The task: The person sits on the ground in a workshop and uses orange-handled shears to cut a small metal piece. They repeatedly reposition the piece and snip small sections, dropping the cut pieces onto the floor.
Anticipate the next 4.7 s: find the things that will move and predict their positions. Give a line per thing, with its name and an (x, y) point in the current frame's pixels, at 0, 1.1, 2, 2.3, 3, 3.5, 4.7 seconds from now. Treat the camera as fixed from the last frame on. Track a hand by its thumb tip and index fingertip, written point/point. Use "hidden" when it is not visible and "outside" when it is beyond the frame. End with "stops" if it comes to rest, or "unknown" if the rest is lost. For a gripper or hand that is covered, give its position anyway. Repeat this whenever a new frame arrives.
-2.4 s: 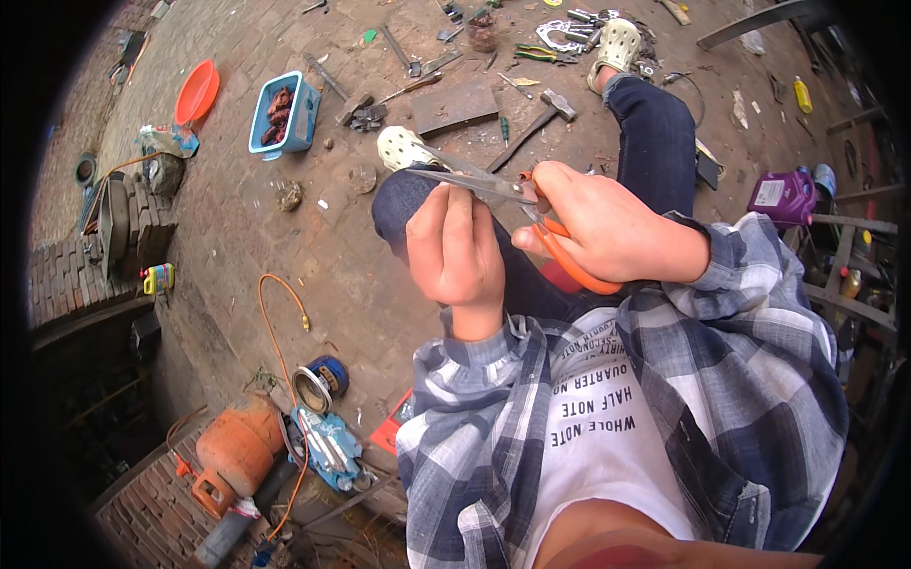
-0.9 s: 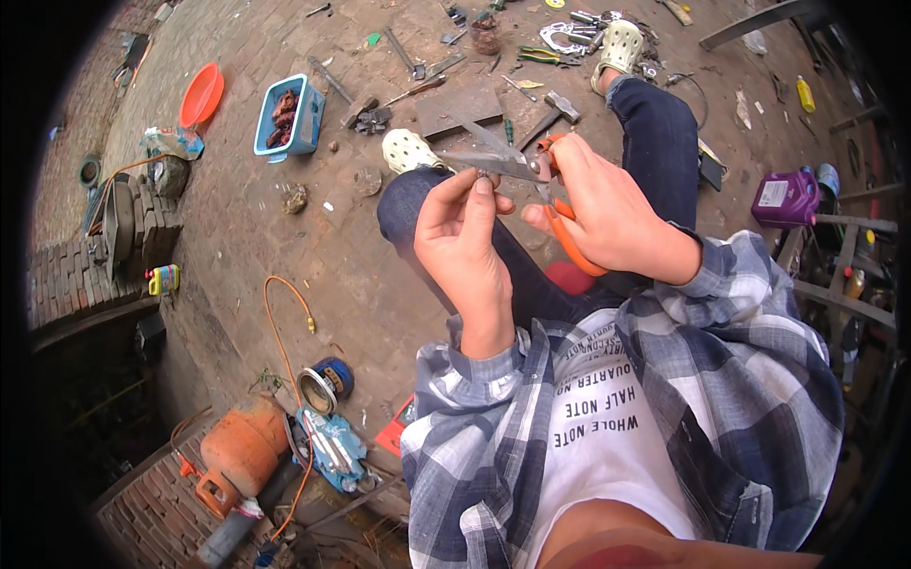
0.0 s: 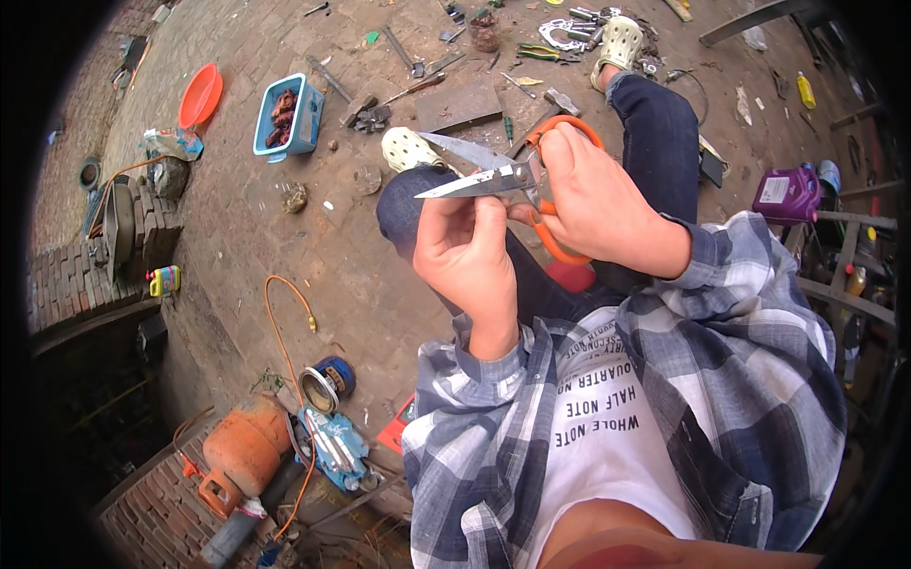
small metal piece with copper wire: hidden (499, 202) hidden hidden (483, 179) (476, 176) hidden
left hand: (488, 188)/(485, 185) (483, 190)/(477, 185) (476, 182)/(468, 171) (474, 180)/(469, 172) (463, 180)/(461, 171) (467, 182)/(461, 173) (467, 182)/(457, 178)
right hand: (524, 211)/(545, 149) (520, 227)/(544, 170) (521, 212)/(542, 148) (518, 211)/(538, 147) (515, 232)/(534, 188) (513, 205)/(536, 180) (508, 199)/(530, 146)

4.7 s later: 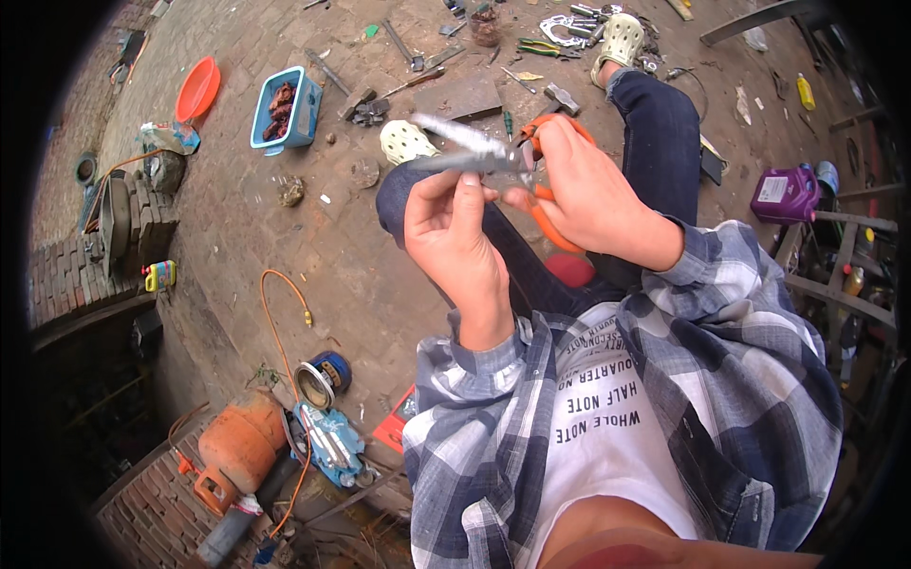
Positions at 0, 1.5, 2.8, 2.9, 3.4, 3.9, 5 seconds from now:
orange-handled shears: (518, 162) (558, 102) (525, 168) (524, 169) (519, 171) (526, 163) (528, 151)
small metal piece with copper wire: hidden (498, 175) hidden hidden hidden hidden (479, 165)
left hand: (470, 176)/(460, 172) (484, 184)/(491, 177) (480, 176)/(464, 165) (480, 178)/(466, 168) (476, 181)/(459, 169) (481, 180)/(468, 166) (479, 176)/(468, 153)
right hand: (510, 194)/(533, 141) (510, 168)/(530, 165) (514, 207)/(539, 148) (514, 208)/(540, 155) (512, 211)/(537, 155) (519, 202)/(544, 143) (512, 193)/(513, 198)

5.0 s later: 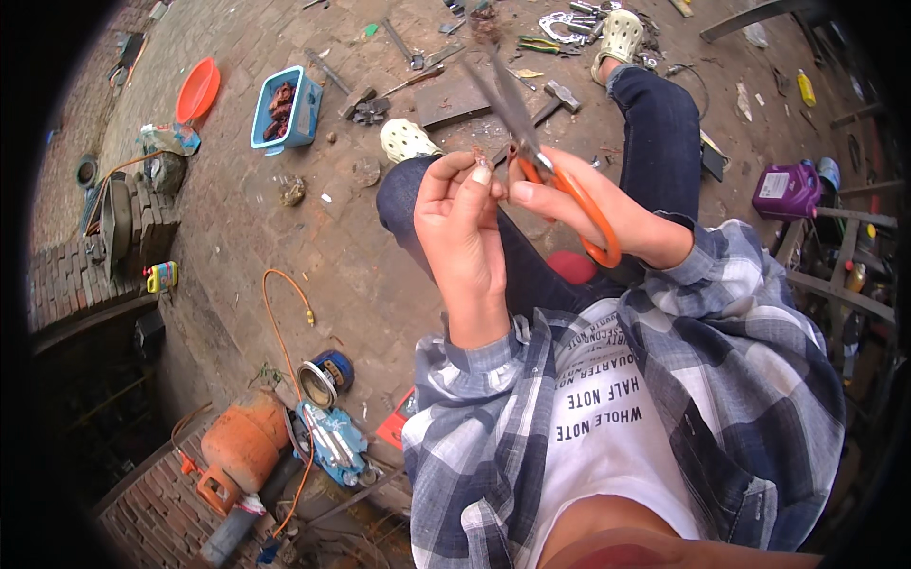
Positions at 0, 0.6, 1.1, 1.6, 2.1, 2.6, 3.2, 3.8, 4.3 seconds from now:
orange-handled shears: (530, 147) (555, 95) (603, 68) (630, 64) (647, 70) (626, 66) (578, 69) (682, 91) (678, 101)
small metal piece with copper wire: (481, 161) (506, 162) (425, 152) hidden hidden hidden (528, 105) (609, 138) (606, 140)
left hand: (480, 171)/(469, 149) (500, 174)/(492, 158) (423, 160)/(413, 147) (437, 196)/(431, 189) (493, 294)/(490, 297) (507, 303)/(507, 306) (516, 115)/(511, 102) (596, 157)/(585, 136) (595, 157)/(592, 139)
right hand: (514, 188)/(515, 194) (511, 148)/(519, 153) (558, 98)/(563, 103) (601, 52)/(607, 64) (621, 72)/(618, 75) (603, 77)/(606, 85) (547, 92)/(551, 106) (633, 135)/(632, 116) (617, 148)/(627, 114)

